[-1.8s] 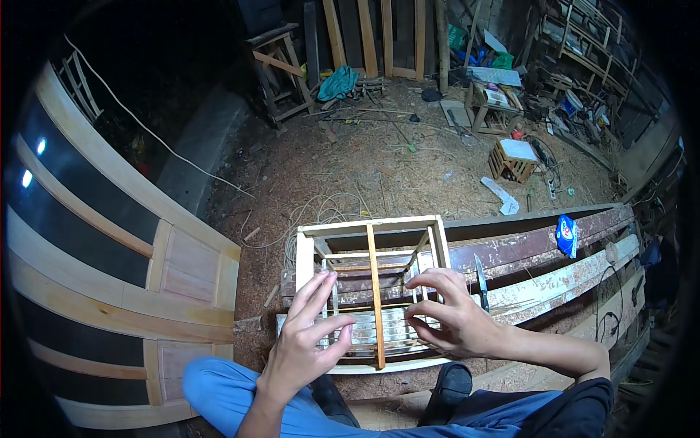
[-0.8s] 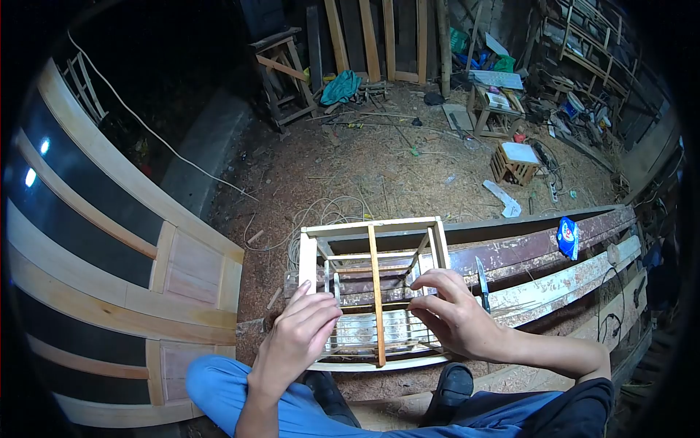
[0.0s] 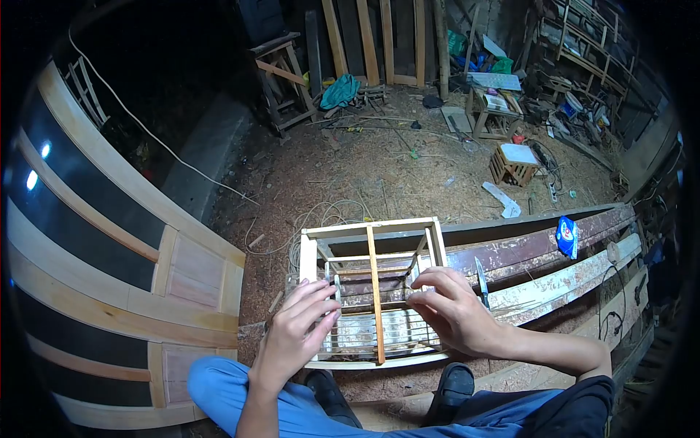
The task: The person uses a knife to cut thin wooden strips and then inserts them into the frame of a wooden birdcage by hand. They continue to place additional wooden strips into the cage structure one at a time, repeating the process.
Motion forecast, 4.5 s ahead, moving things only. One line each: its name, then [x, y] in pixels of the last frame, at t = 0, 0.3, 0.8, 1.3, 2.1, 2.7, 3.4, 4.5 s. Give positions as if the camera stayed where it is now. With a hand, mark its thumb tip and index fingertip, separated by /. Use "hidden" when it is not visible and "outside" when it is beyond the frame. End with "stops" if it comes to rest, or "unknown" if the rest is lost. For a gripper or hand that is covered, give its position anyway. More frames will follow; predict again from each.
wooden birdcage frame: [376, 293] [376, 293] [376, 293] [376, 293] [376, 293] [378, 294] [367, 286] [362, 282]
left hand: [334, 314]/[335, 305] [334, 311]/[335, 303] [338, 313]/[340, 308] [339, 313]/[342, 307] [339, 310]/[339, 306] [315, 309]/[305, 280] [308, 300]/[313, 285] [303, 294]/[283, 255]
right hand: [415, 312]/[413, 299] [415, 307]/[412, 295] [414, 306]/[411, 296] [412, 307]/[412, 297] [411, 308]/[409, 294] [455, 308]/[439, 294] [447, 314]/[432, 307] [437, 313]/[417, 295]

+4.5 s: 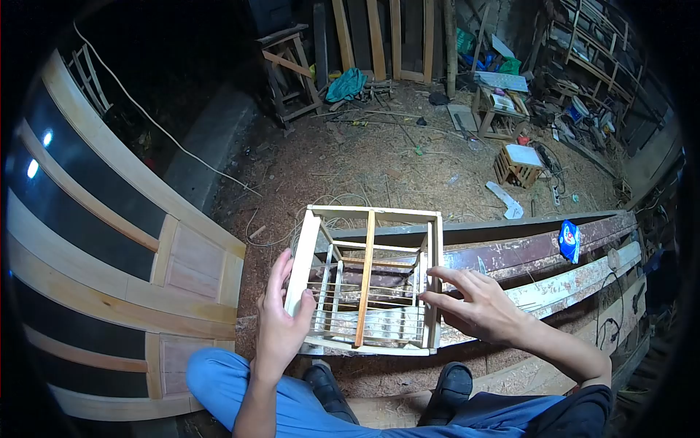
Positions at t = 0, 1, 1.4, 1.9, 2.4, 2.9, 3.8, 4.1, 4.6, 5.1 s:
wooden birdcage frame: [366, 278] [361, 281] [358, 282] [351, 290] stops
left hand: [307, 289]/[287, 248] [283, 299]/[285, 272] [292, 304]/[286, 266] [408, 342]/[428, 314] [474, 320]/[477, 310] [466, 310]/[468, 304] [464, 309]/[464, 306] [471, 317]/[470, 311] [463, 317]/[465, 312] [461, 319]/[462, 315]
right hand: [442, 312]/[423, 293] [442, 306]/[416, 291] [434, 306]/[412, 289] [481, 302]/[471, 280] [496, 314]/[494, 305] [486, 315]/[487, 305] [489, 313]/[490, 308] [486, 319]/[486, 312] stops

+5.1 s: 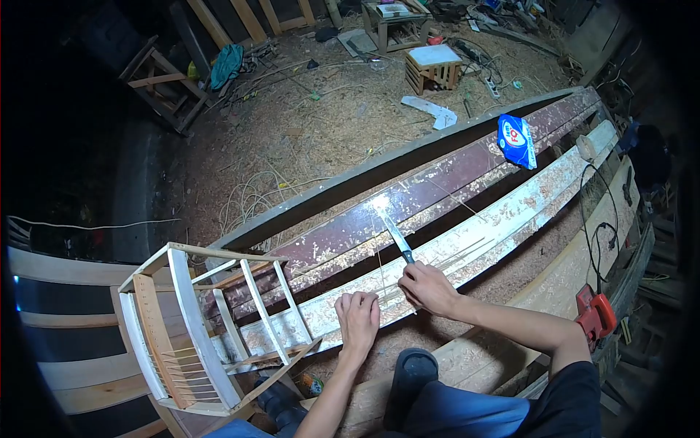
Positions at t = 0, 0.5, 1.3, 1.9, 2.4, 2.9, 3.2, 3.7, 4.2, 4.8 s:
thin wooden strip: hidden hidden hidden [405, 290] [404, 296] [414, 304] [409, 304] [295, 319] [172, 340] [207, 351]
left hand: [375, 300]/[375, 295] [364, 303]/[364, 297] [362, 314]/[359, 310] [367, 309]/[365, 307] [379, 310]/[378, 304] [391, 317]/[390, 311] [386, 317]/[391, 313] [307, 385]/[301, 365] [146, 362]/[137, 348] [167, 375]/[158, 357]
right hand: [407, 289]/[406, 283] [409, 287]/[406, 280] [417, 287]/[412, 282] [416, 289]/[411, 283] [415, 295]/[412, 286] [419, 301]/[425, 290] [409, 300]/[421, 289] [315, 343]/[293, 312] [173, 361]/[156, 348] [193, 368]/[172, 351]

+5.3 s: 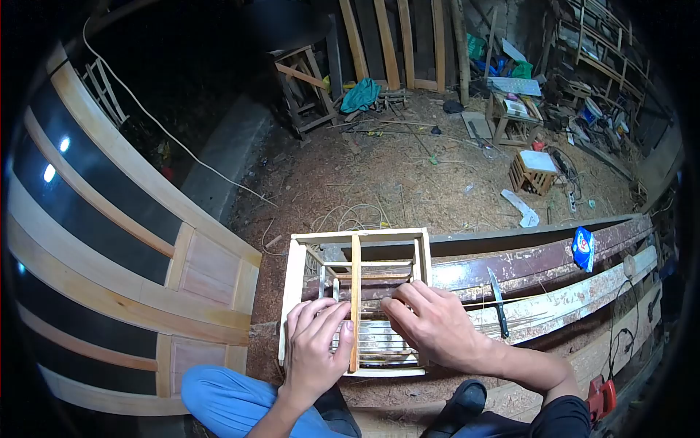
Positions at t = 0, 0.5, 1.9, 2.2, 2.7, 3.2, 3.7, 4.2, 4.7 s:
thin wooden strip: [421, 306] [419, 302] [413, 303] [416, 302] [407, 307] [403, 305] [400, 307] [398, 303] [375, 299]
right hand: [399, 322]/[389, 300] [393, 322]/[378, 300] [401, 316]/[393, 303] [407, 318]/[400, 304] [396, 317]/[394, 307] [403, 315]/[394, 302] [440, 310]/[438, 297] [439, 314]/[434, 300] [380, 321]/[355, 293]

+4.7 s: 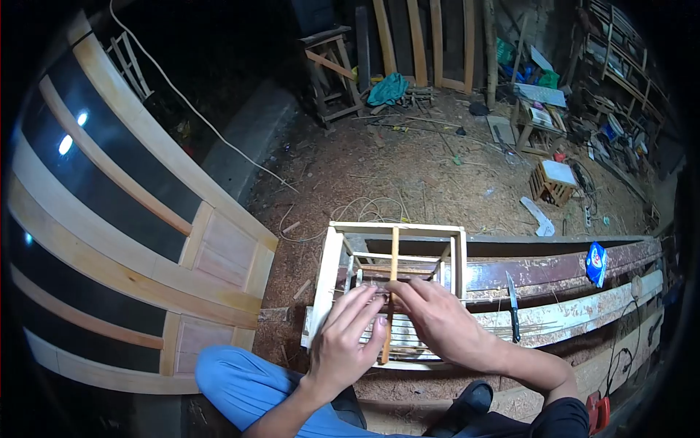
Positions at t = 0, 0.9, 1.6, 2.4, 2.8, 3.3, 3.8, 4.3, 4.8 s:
thin wooden strip: [410, 291] [405, 295] [397, 294] [395, 294] [394, 294] [393, 293] [393, 291] [405, 290] [411, 296]
left hand: [377, 317]/[378, 298] [334, 310]/[324, 286] [332, 310]/[327, 285] [334, 310]/[328, 287] [334, 310]/[328, 287] [335, 311]/[330, 286] [336, 308]/[333, 290] [366, 302]/[366, 286] [447, 304]/[449, 295]
right hand: [414, 313]/[393, 283] [422, 310]/[404, 285] [420, 308]/[402, 283] [417, 301]/[406, 285] [412, 299]/[408, 289] [419, 303]/[396, 272] [418, 294]/[409, 268] [468, 304]/[465, 293] [470, 309]/[466, 298]

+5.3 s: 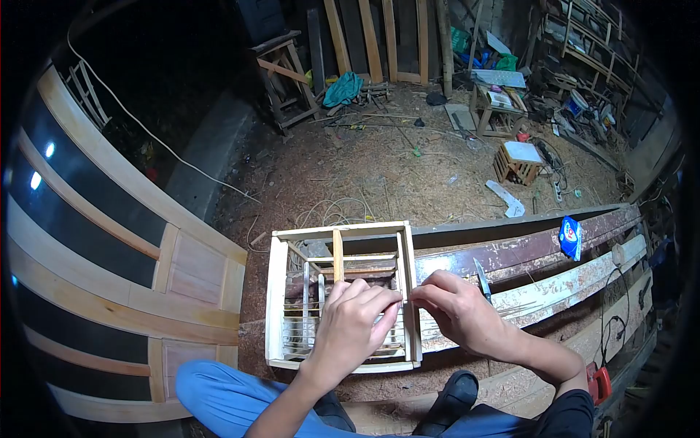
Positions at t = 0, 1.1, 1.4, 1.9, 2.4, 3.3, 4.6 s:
right hand: [425, 307]/[413, 294] [422, 306]/[416, 292] [432, 321]/[411, 281] [432, 305]/[415, 272] [424, 287]/[421, 283] [417, 335]/[405, 302] [419, 304]/[417, 291]

